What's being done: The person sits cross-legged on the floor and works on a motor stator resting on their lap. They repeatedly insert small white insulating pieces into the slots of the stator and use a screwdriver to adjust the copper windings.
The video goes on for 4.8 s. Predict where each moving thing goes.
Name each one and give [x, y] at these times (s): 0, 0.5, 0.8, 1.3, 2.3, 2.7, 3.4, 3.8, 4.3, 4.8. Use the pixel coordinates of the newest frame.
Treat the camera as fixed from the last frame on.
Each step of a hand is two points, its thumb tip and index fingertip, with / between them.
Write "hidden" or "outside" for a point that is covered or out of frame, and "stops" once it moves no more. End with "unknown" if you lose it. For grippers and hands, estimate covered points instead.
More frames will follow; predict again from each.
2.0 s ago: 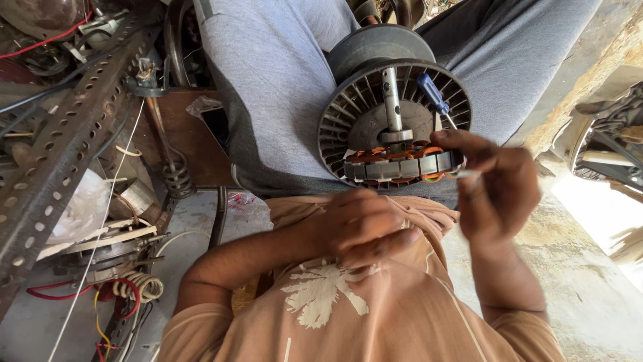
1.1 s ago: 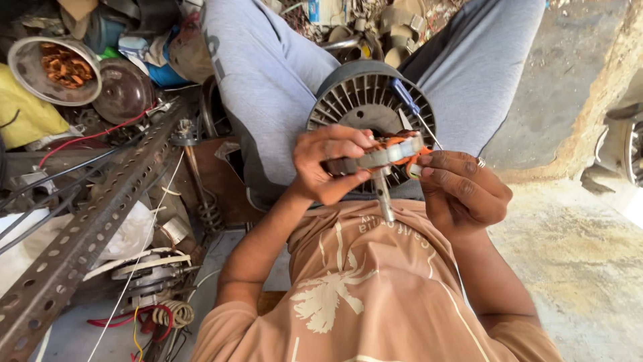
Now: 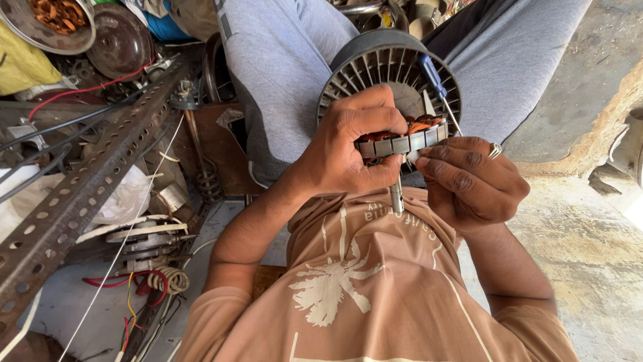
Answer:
motor stator with copper windings and steel shaft: [400, 142] [401, 140] [402, 140] [403, 141] [391, 125] [390, 121] [392, 135] [392, 134] [396, 140] [394, 132]
left hand: [397, 154]/[397, 141] [400, 154]/[398, 136] [399, 158]/[395, 139] [397, 155]/[396, 133] [407, 155]/[399, 131] [394, 136]/[401, 124] [407, 156]/[402, 138] [407, 171]/[388, 142] [416, 161]/[410, 87] [406, 144]/[381, 110]
right hand: [420, 153]/[426, 157] [416, 152]/[422, 157] [416, 151]/[423, 156] [418, 152]/[414, 154] [415, 155]/[442, 154] [414, 155]/[449, 152] [414, 162]/[445, 147] [411, 156]/[431, 138] [450, 116]/[434, 110] [457, 106]/[448, 108]

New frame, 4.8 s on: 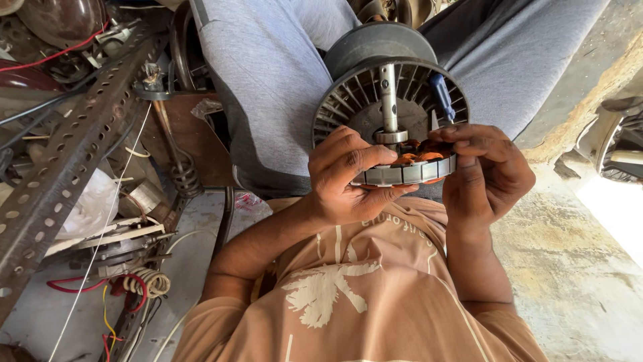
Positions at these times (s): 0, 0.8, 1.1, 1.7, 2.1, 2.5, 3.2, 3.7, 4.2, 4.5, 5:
small white insulating piece: hidden hidden [350, 185] [353, 195] [391, 227] [402, 248] [398, 247] [410, 261] [412, 258] [412, 255] [411, 240]
left hand: [413, 186]/[392, 152] [343, 199]/[338, 150] [343, 188]/[336, 179] [352, 198]/[348, 191] [386, 238]/[382, 232] [393, 254]/[394, 251] [393, 256]/[393, 254] [404, 271]/[400, 262] [405, 265]/[403, 260] [406, 262]/[402, 257] [399, 241]/[396, 239]
right hand: [471, 148]/[460, 147] [472, 164]/[480, 150] [487, 189]/[488, 189] [409, 219]/[410, 216] [397, 223]/[394, 218] [416, 243]/[407, 232] [403, 258]/[404, 237] [412, 254]/[420, 249] [418, 261]/[420, 243] [412, 258]/[417, 240] [404, 240]/[414, 230]

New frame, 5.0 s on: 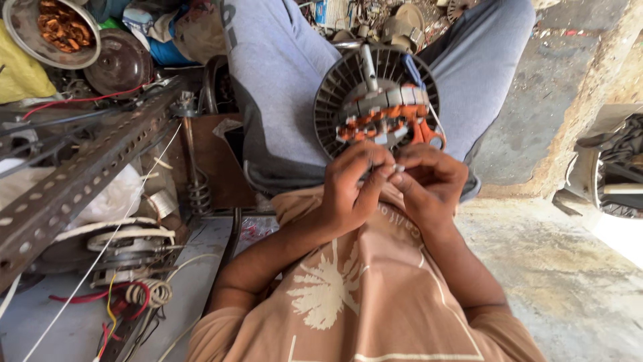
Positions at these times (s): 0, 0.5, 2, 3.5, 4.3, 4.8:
motor stator with copper windings and steel shaft: [380, 112] [379, 109] [381, 118] [381, 118] [382, 104] [373, 92]
small white insulating piece: [399, 169] [414, 118] [391, 116] hidden [397, 97] hidden
left hand: [387, 165]/[384, 164] [377, 123]/[383, 112] [380, 137]/[387, 123] [383, 120]/[394, 74] [401, 116]/[388, 67] [393, 93]/[389, 60]
right hand: [394, 175]/[402, 166] [424, 111]/[427, 114] [398, 116]/[399, 112] [399, 122]/[394, 114] [411, 105]/[417, 98] [399, 105]/[416, 108]

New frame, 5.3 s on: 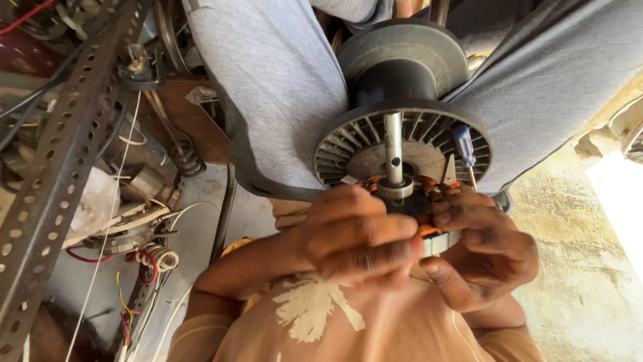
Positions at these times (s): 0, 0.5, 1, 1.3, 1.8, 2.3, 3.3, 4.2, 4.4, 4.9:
motor stator with copper windings and steel shaft: [402, 213] [396, 243] [404, 226] stops
small white insulating piece: hidden hidden hidden hidden [350, 225] [383, 263] [399, 287] [407, 300] [409, 295] [409, 294]
left hand: [422, 260]/[422, 246] [398, 265]/[386, 263] [317, 224]/[315, 211] [341, 212]/[336, 202] [347, 227]/[349, 222] [379, 279]/[377, 268] [393, 290]/[393, 287] [400, 314]/[397, 305] [402, 306]/[400, 302] [405, 300]/[404, 294]
right hand: [430, 262]/[473, 240] [415, 264]/[448, 249] [415, 255]/[433, 267] [418, 252]/[425, 269] [414, 262]/[415, 255] [394, 255]/[396, 249] [399, 303]/[406, 281] [413, 294]/[416, 284] [414, 291]/[417, 280] [413, 299]/[415, 286]

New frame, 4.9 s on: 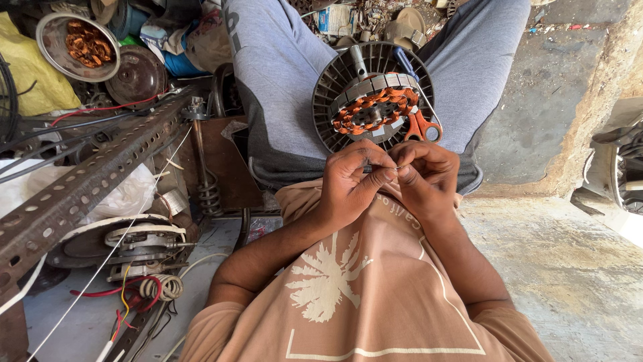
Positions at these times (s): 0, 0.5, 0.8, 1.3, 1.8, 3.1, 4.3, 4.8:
motor stator with copper windings and steel shaft: [373, 104] [373, 104] [361, 129] [375, 128] [382, 120] [381, 111] [379, 111] [370, 100]
small white insulating piece: [396, 168] [403, 162] [408, 159] [416, 153] [399, 133] [383, 125] hidden hidden
left hand: [392, 171]/[390, 166] [389, 174]/[382, 154] [399, 180]/[378, 137] [375, 143]/[364, 105] [380, 128]/[381, 106] [379, 122]/[377, 99] [373, 120]/[371, 92] [381, 117]/[372, 109]
right hand: [400, 172]/[401, 166] [431, 103]/[439, 106] [402, 127]/[406, 123] [416, 147]/[423, 147] [404, 129]/[407, 134] [394, 121]/[396, 119] [382, 113]/[394, 105] [393, 123]/[403, 118]

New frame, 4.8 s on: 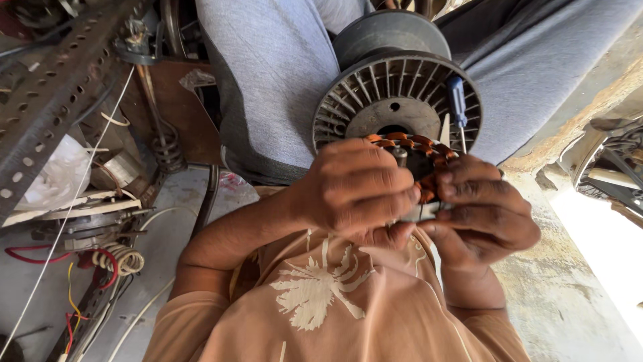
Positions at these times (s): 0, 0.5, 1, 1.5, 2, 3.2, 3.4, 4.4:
motor stator with copper windings and steel shaft: [405, 176] [400, 166] [408, 181] [412, 202] [411, 215] [393, 201] [389, 203] [394, 187]
left hand: [414, 219]/[406, 199] [407, 202]/[404, 195] [415, 223]/[411, 201] [410, 215]/[418, 188] [416, 228]/[409, 206] [343, 176]/[332, 168] [343, 190]/[331, 180] [396, 215]/[393, 191]
right hand: [427, 230]/[441, 218] [424, 219]/[468, 217] [422, 227]/[455, 174] [448, 232]/[485, 208] [380, 233]/[396, 225] [398, 219]/[397, 214] [419, 224]/[393, 218] [457, 206]/[463, 205]

